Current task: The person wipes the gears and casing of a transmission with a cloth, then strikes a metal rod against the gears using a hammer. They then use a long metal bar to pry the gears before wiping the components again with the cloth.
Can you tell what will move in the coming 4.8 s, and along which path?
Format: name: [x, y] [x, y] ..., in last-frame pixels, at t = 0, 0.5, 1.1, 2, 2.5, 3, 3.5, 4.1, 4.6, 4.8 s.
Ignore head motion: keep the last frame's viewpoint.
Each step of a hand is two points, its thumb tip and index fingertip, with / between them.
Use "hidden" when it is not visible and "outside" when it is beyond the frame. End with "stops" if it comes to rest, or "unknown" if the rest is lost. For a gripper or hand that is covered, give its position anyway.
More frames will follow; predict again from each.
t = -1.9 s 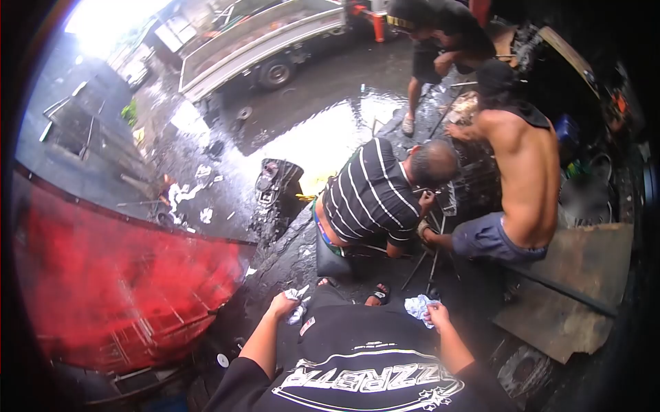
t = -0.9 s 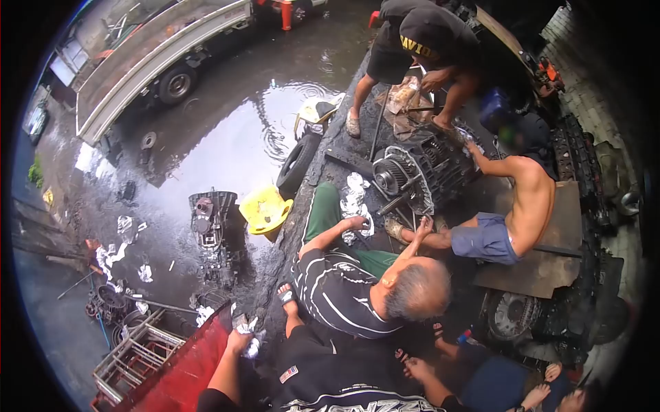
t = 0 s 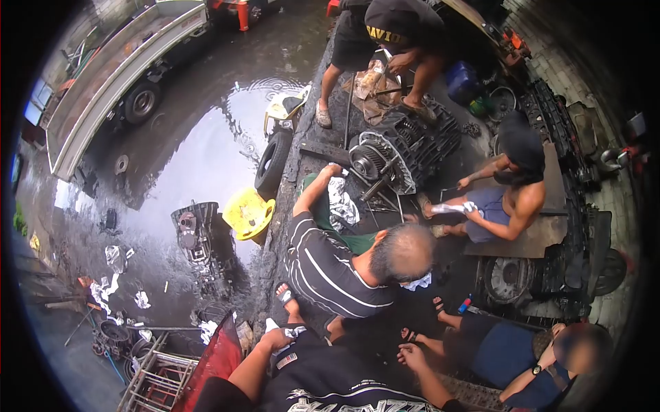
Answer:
stained white rag: [280, 334] [264, 332] [278, 352] [340, 371] [353, 375] [320, 383] [304, 373] [271, 366] [277, 365] [280, 364]
left hand: [293, 339]/[287, 334] [272, 321]/[262, 327] [277, 340]/[273, 346] [342, 367]/[338, 370] [358, 368]/[353, 369] [325, 379]/[320, 378] [306, 361]/[305, 360] [273, 352]/[270, 352] [280, 355]/[276, 354] [280, 350]/[279, 351]
right hand: [402, 350]/[399, 347] [397, 341]/[394, 339] [419, 316]/[416, 313] [430, 320]/[427, 320] [436, 335]/[434, 336] [441, 328]/[438, 328] [421, 341]/[418, 341] [406, 362]/[404, 362] [410, 353]/[408, 352] [413, 355]/[410, 354]

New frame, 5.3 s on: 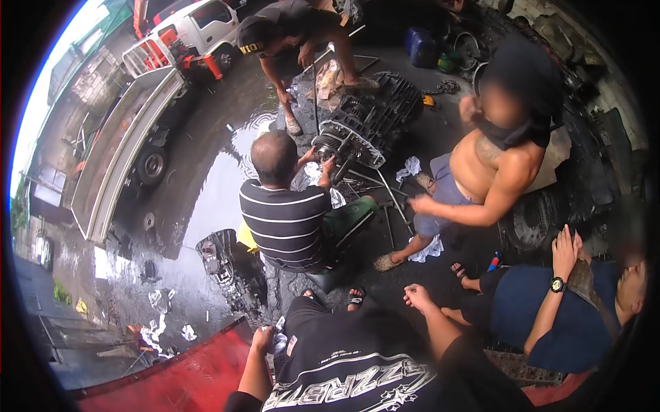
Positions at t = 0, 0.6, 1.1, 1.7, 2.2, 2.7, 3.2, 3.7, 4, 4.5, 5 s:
stained white rag: [276, 338] [288, 352] [291, 354] [291, 354] [296, 356] [298, 355] [295, 357] [288, 352] [293, 348] [295, 354] [291, 348]
left hand: [273, 329]/[274, 331] [283, 344]/[287, 347] [284, 345]/[287, 347] [290, 345]/[288, 345] [291, 348]/[290, 347] [292, 346]/[293, 346] [291, 349]/[293, 352] [284, 343]/[286, 346] [286, 340]/[286, 341] [288, 347]/[290, 349] [283, 339]/[284, 341]
right hand: [406, 290]/[404, 290] [405, 290]/[404, 292] [411, 293]/[409, 295] [410, 292]/[408, 292] [409, 291]/[407, 290] [408, 289]/[406, 289] [406, 291]/[405, 292] [409, 300]/[408, 301] [410, 301]/[408, 303] [407, 295]/[406, 297] [408, 292]/[406, 295]

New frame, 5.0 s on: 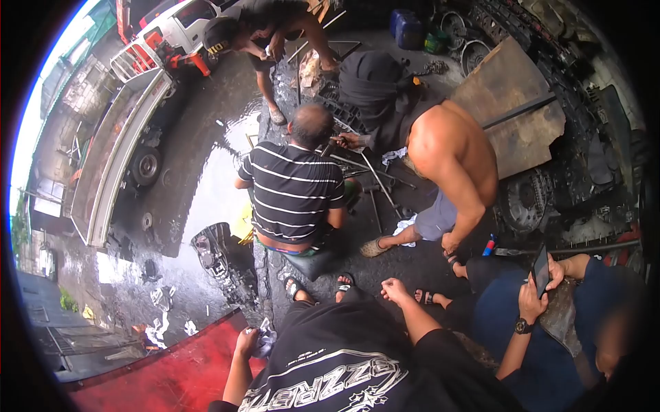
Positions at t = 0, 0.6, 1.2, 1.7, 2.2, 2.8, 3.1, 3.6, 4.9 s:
stained white rag: [264, 339] [267, 340] [268, 341] [268, 342] [269, 342] [268, 343] [266, 330] [237, 315] hidden
left hand: [256, 330]/[258, 332] [262, 330]/[266, 332] [263, 333]/[267, 336] [264, 334]/[268, 336] [265, 334]/[268, 336] [263, 334]/[265, 336] [260, 328]/[264, 326] [237, 303]/[240, 308] unknown
right hand: [382, 283]/[381, 285] [382, 277]/[382, 279] [380, 279]/[379, 282] [381, 282]/[381, 283] [381, 281]/[380, 283] [380, 282]/[379, 284] [383, 289]/[382, 291] [382, 128]/[376, 123] unknown

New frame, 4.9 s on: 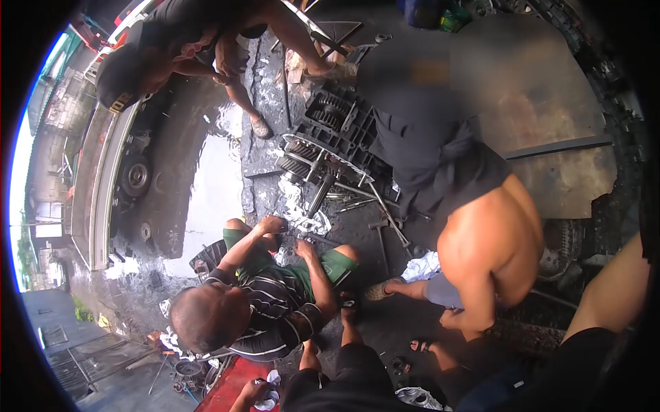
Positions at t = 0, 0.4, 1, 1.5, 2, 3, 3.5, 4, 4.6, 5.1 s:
stained white rag: hidden [282, 386] [278, 399] [276, 409] outside hidden hidden hidden outside outside

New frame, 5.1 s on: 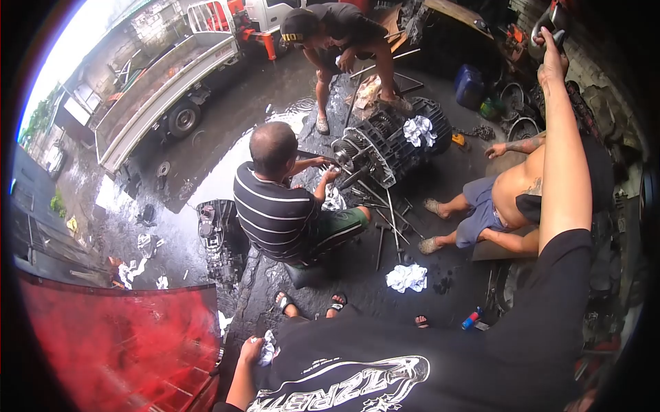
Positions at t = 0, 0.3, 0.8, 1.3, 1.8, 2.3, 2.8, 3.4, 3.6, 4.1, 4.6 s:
stained white rag: [268, 349] [265, 358] [266, 355] [264, 358] stops
crane hook with red pulley block: [548, 29] [542, 27] [537, 25] [539, 26] [548, 33] [552, 43] [554, 41] [557, 40] [556, 47] [552, 53] [548, 49]
left hand: [261, 340]/[261, 340] [259, 349]/[257, 348] [260, 346]/[257, 346] [258, 348]/[256, 347] [259, 351]/[256, 349] [258, 351]/[254, 349] [258, 352]/[259, 354] [257, 353]/[258, 356] [256, 350]/[256, 352] [252, 347]/[252, 347] [257, 351]/[256, 353]
right hand: [543, 30]/[541, 32] [540, 27]/[537, 29] [535, 23]/[532, 25] [536, 20]/[535, 22] [547, 26]/[544, 33] [552, 31]/[549, 37] [554, 30]/[551, 35] [553, 31]/[553, 35] [555, 33]/[554, 38] [552, 32]/[550, 35] [549, 30]/[548, 32]

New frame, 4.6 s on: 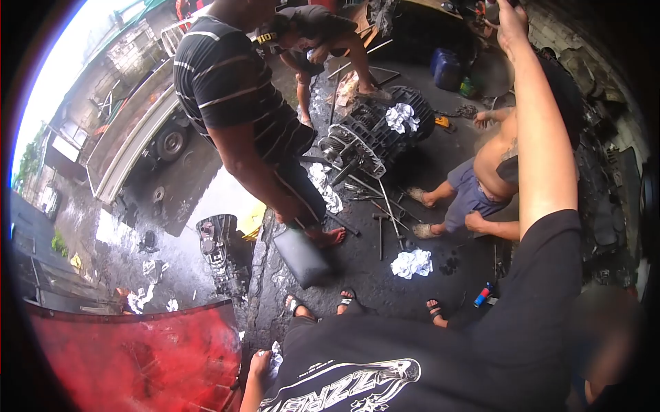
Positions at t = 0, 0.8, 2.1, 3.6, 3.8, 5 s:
stained white rag: [274, 360] [277, 363] [274, 366] hidden [365, 342] [355, 302]
crane hook with red pulley block: [497, 7] [504, 5] outside hidden hidden hidden
right hand: outside outside [507, 5]/[510, 2] unknown

